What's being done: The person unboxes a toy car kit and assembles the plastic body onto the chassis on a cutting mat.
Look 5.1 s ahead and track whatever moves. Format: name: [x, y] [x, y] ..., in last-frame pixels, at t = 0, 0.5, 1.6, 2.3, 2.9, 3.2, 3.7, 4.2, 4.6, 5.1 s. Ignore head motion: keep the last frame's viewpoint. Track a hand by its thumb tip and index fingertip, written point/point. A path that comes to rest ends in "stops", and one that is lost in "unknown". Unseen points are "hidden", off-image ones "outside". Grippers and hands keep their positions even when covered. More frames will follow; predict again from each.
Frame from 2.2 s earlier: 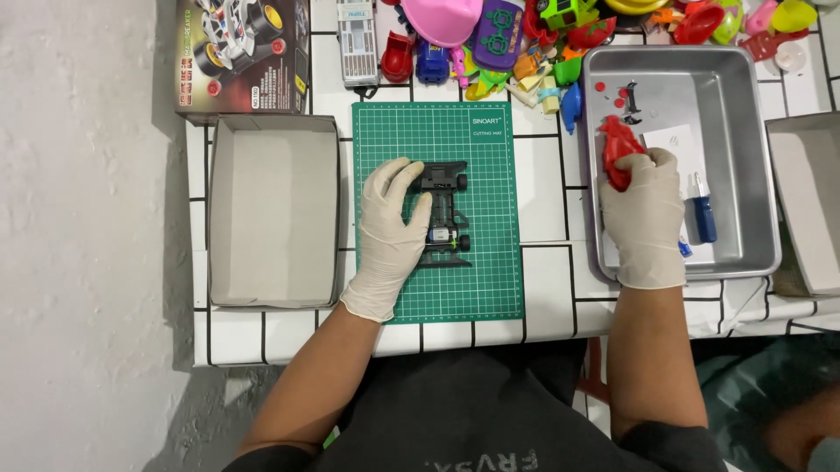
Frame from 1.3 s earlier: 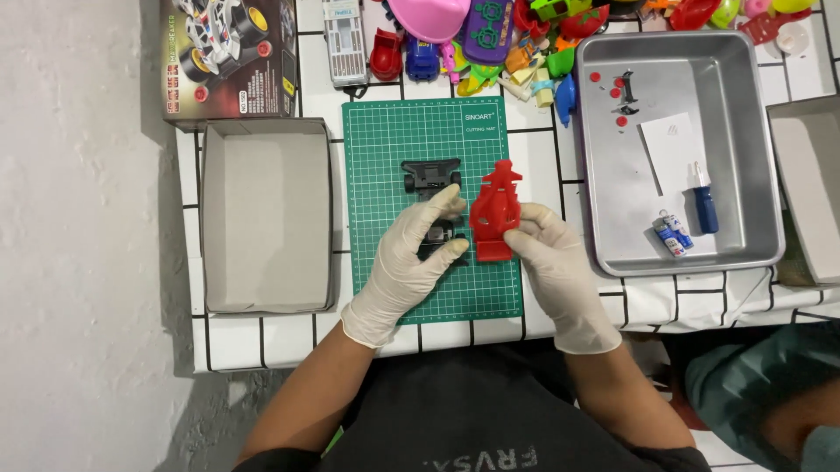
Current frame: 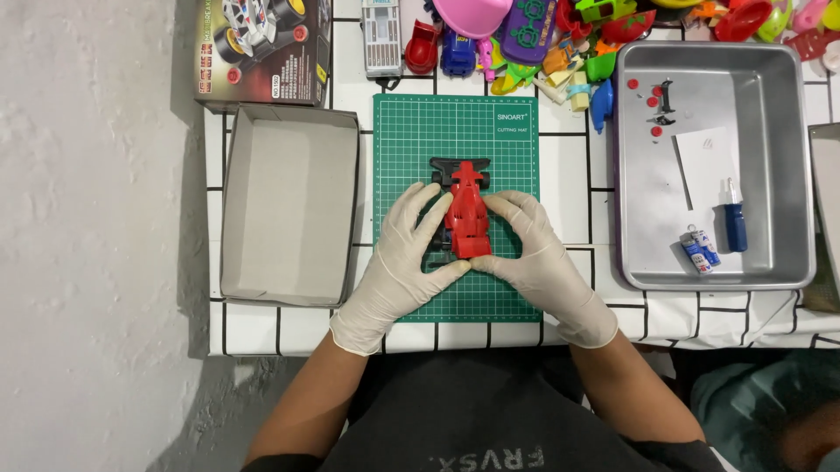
red plastic car body: [467, 212] [458, 207] [505, 181] stops
long black plastic bracket: [665, 96] [665, 96] [665, 96] [692, 73] [470, 218] [460, 211] [460, 198] stops
left hand: [474, 268]/[452, 196] [461, 255]/[447, 195] [465, 237]/[452, 187] [458, 229]/[448, 184] [459, 229]/[454, 213] [450, 217]/[446, 200] [453, 211]/[445, 175] [446, 208]/[450, 187] [448, 208]/[452, 190] [447, 210]/[457, 198]
right hand: [466, 269]/[482, 199] [467, 264]/[480, 198] [684, 140]/[680, 111] [693, 91]/[690, 87] [493, 216]/[485, 204] [476, 221]/[470, 203] [477, 200]/[476, 190] [480, 203]/[478, 197] [484, 206]/[480, 195] [482, 210]/[482, 206]

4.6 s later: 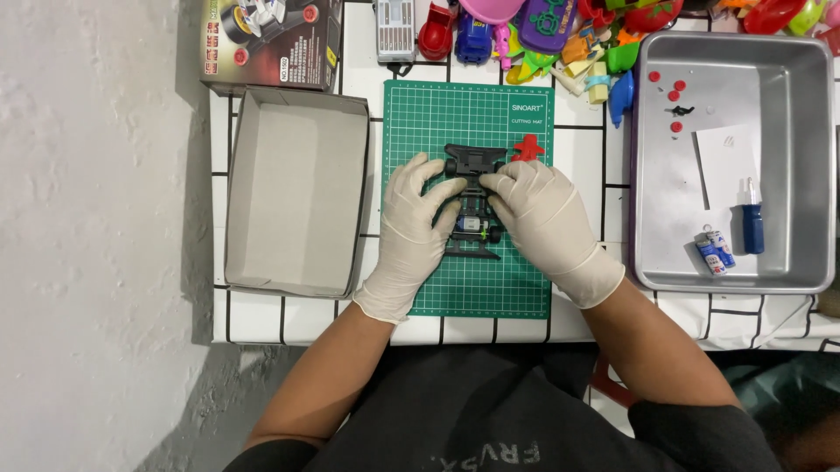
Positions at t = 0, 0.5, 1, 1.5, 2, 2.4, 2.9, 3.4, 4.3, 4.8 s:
red plastic car body: [528, 149] [528, 149] [521, 182] [551, 162] [480, 202] [476, 200] [474, 200] [486, 160] [477, 136] [477, 135]
black car chassis with wheels: [472, 201] [473, 201] [474, 201] [476, 203] [475, 206] [474, 205] [473, 204] [487, 158] [477, 142] [476, 141]
left hand: [458, 199]/[463, 181] [457, 201]/[467, 189] [455, 200]/[463, 180] [459, 203]/[462, 164] [465, 200]/[460, 165] [468, 202]/[459, 164] [463, 203]/[443, 189] [478, 169]/[464, 159] [474, 130]/[477, 127] [481, 132]/[478, 122]
right hand: [495, 198]/[491, 186] [492, 201]/[493, 198] [524, 234]/[524, 179] [547, 201]/[553, 180] [481, 242]/[480, 234] [474, 241]/[473, 231] [495, 236]/[508, 210] [504, 184]/[508, 167] [499, 172]/[498, 145] [498, 177]/[496, 157]

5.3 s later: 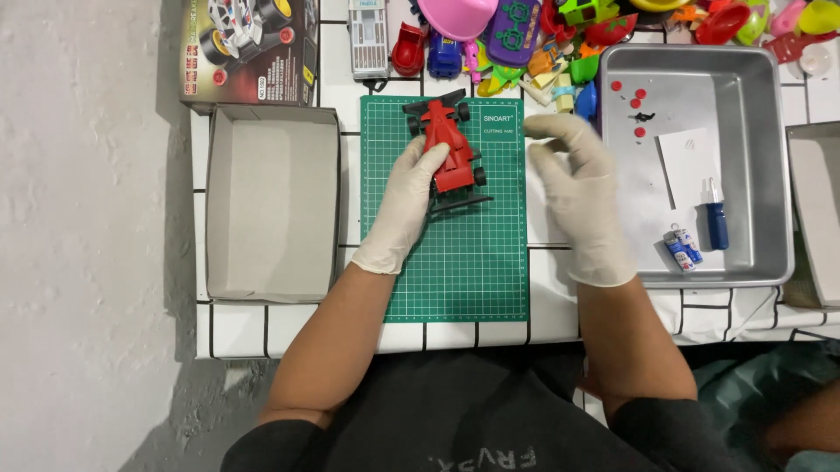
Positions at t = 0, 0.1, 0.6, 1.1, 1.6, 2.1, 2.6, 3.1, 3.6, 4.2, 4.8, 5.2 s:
red plastic car body: [448, 147] [448, 146] [447, 147] [452, 157] [468, 179] [475, 189] [479, 189] [458, 172] [459, 197] [469, 209] stops
black car chassis with wheels: [448, 152] [448, 150] [447, 151] [452, 164] [465, 188] [469, 197] [473, 197] [456, 178] [457, 197] [468, 209] stops
small black plastic clip: [643, 117] [643, 116] [643, 115] [483, 221] [482, 219] [485, 228] [487, 226] hidden hidden hidden hidden hidden
small red roller: [639, 132] [639, 132] [639, 132] [639, 132] [639, 132] [639, 132] [639, 132] [639, 132] [586, 145] [517, 162] [509, 154] [506, 149]
left hand: [451, 142]/[450, 131] [448, 142]/[450, 131] [445, 145]/[450, 130] [455, 146]/[452, 147] [470, 162]/[466, 170] [478, 169]/[475, 180] [482, 167]/[478, 180] [463, 159]/[460, 164] [469, 208]/[460, 167] [482, 217]/[475, 183] [480, 219]/[472, 182] [468, 208]/[474, 183]
right hand: [530, 146]/[527, 123] [596, 130]/[590, 112] [659, 121]/[649, 119] [491, 226]/[495, 223] [482, 230]/[486, 230] [485, 223]/[489, 223] [493, 220]/[496, 215] [534, 214]/[542, 204] [634, 137]/[637, 131] [516, 168]/[520, 151] [510, 170]/[519, 161] [643, 114]/[630, 103]

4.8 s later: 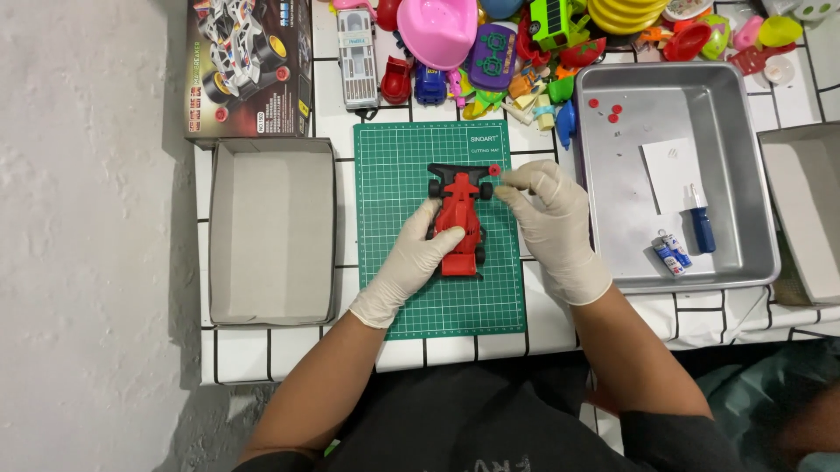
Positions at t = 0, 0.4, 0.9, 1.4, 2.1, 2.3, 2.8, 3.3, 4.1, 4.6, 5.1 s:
red plastic car body: [459, 224] [455, 221] [459, 226] [475, 256] [473, 255] [470, 247] [459, 228] [463, 233] [487, 282] [485, 290] [484, 290]
black car chassis with wheels: [458, 224] [454, 221] [459, 226] [475, 256] [473, 255] [470, 249] [459, 229] [463, 236] [485, 276] [481, 284] [480, 285]
small red roller: [495, 170] [490, 166] [500, 176] [526, 223] [519, 213] [517, 210] [496, 177] [507, 188] [511, 214] [506, 220] [505, 221]
small red roller: [613, 118] [613, 118] [553, 152] [478, 195] [470, 192] [462, 184] [433, 169] [444, 171] [443, 227] [440, 238] [441, 240]
left hand: [471, 233]/[462, 198] [458, 223]/[463, 200] [477, 236]/[469, 199] [484, 270]/[485, 232] [487, 270]/[482, 230] [488, 264]/[484, 225] [462, 228]/[467, 197] [462, 233]/[473, 197] [502, 291]/[489, 248] [500, 295]/[488, 253] [498, 298]/[487, 255]
right hand: [496, 185]/[503, 176] [621, 126]/[608, 117] [620, 119]/[620, 113] [484, 197]/[473, 184] [474, 195]/[464, 184] [502, 180]/[506, 176] [627, 140]/[616, 133] [628, 136]/[620, 132] [526, 218]/[527, 219] [517, 214]/[519, 218] [510, 214]/[512, 217]

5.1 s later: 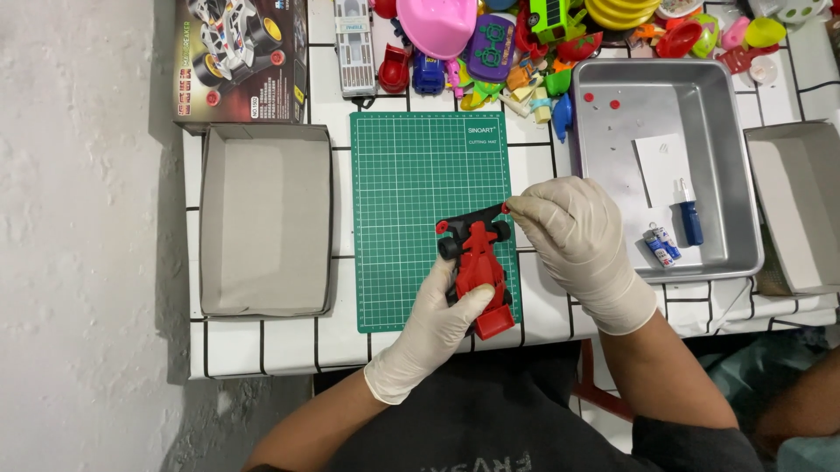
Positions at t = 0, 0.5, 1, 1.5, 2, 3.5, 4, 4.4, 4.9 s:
red plastic car body: [483, 278] [483, 279] [484, 281] [484, 282] [483, 280] [480, 283] [505, 303] stops
black car chassis with wheels: [479, 273] [476, 272] [476, 274] [476, 275] [477, 273] [477, 283] [497, 296] stops
small red roller: [505, 208] [505, 208] [506, 208] [505, 208] [506, 209] [516, 236] hidden hidden hidden
small red roller: [441, 227] [446, 233] [450, 236] [451, 238] [445, 234] [462, 215] [481, 228] stops
left hand: [497, 286]/[486, 244] [495, 288]/[485, 245] [497, 293]/[485, 245] [496, 296]/[483, 246] [494, 291]/[482, 242] [486, 281]/[484, 227] [515, 302]/[502, 238] [518, 307]/[504, 240] [517, 311]/[503, 238]
right hand: [513, 201]/[514, 204] [511, 203]/[514, 204] [512, 203]/[516, 206] [509, 206]/[517, 207] [513, 205]/[516, 205] [574, 141]/[575, 139] [497, 224]/[500, 226] [489, 228]/[490, 228] [484, 229]/[487, 229]

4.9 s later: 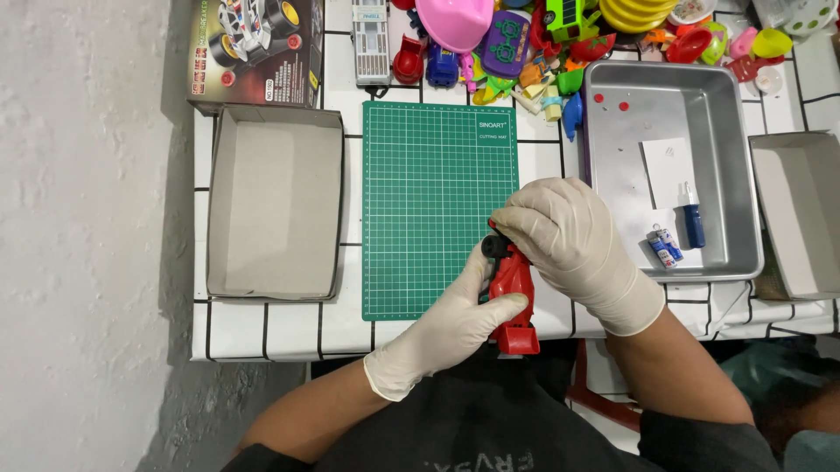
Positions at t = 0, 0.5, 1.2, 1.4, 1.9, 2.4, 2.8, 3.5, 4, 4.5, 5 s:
red plastic car body: [513, 298] [510, 294] [509, 295] [505, 293] [505, 300] [509, 299] [471, 227] [445, 179] [443, 184] [441, 185] [436, 182]
black car chassis with wheels: [504, 290] [501, 288] [500, 288] [496, 286] [495, 292] [501, 291] [468, 230] [445, 185] [443, 189] [440, 190] [434, 186]
small red roller: hidden hidden hidden hidden hidden hidden [506, 176] [457, 124] [457, 127] [456, 125] [446, 119]
small red roller: [492, 223] [491, 221] [490, 220] [488, 218] [487, 225] [496, 224] [445, 164] [400, 140] [399, 143] [396, 142] [387, 140]
small red roller: [623, 106] [623, 106] [623, 106] [623, 106] [623, 106] [623, 106] [623, 106] [519, 212] [490, 232] [487, 234] [485, 225]
left hand: [527, 301]/[514, 229] [526, 298]/[508, 224] [521, 296]/[503, 226] [520, 293]/[501, 223] [518, 303]/[502, 228] [524, 298]/[508, 228] [473, 226]/[475, 192] [453, 174]/[445, 159] [447, 180]/[440, 163] stops
right hand: [497, 218]/[500, 218] [498, 220]/[501, 219] [494, 222]/[501, 218] [501, 225]/[505, 211] [496, 224]/[497, 221] [507, 222]/[511, 212] [640, 108]/[632, 97] [515, 220]/[511, 202] [485, 237]/[481, 224] [485, 238]/[480, 226] [501, 246]/[520, 241]

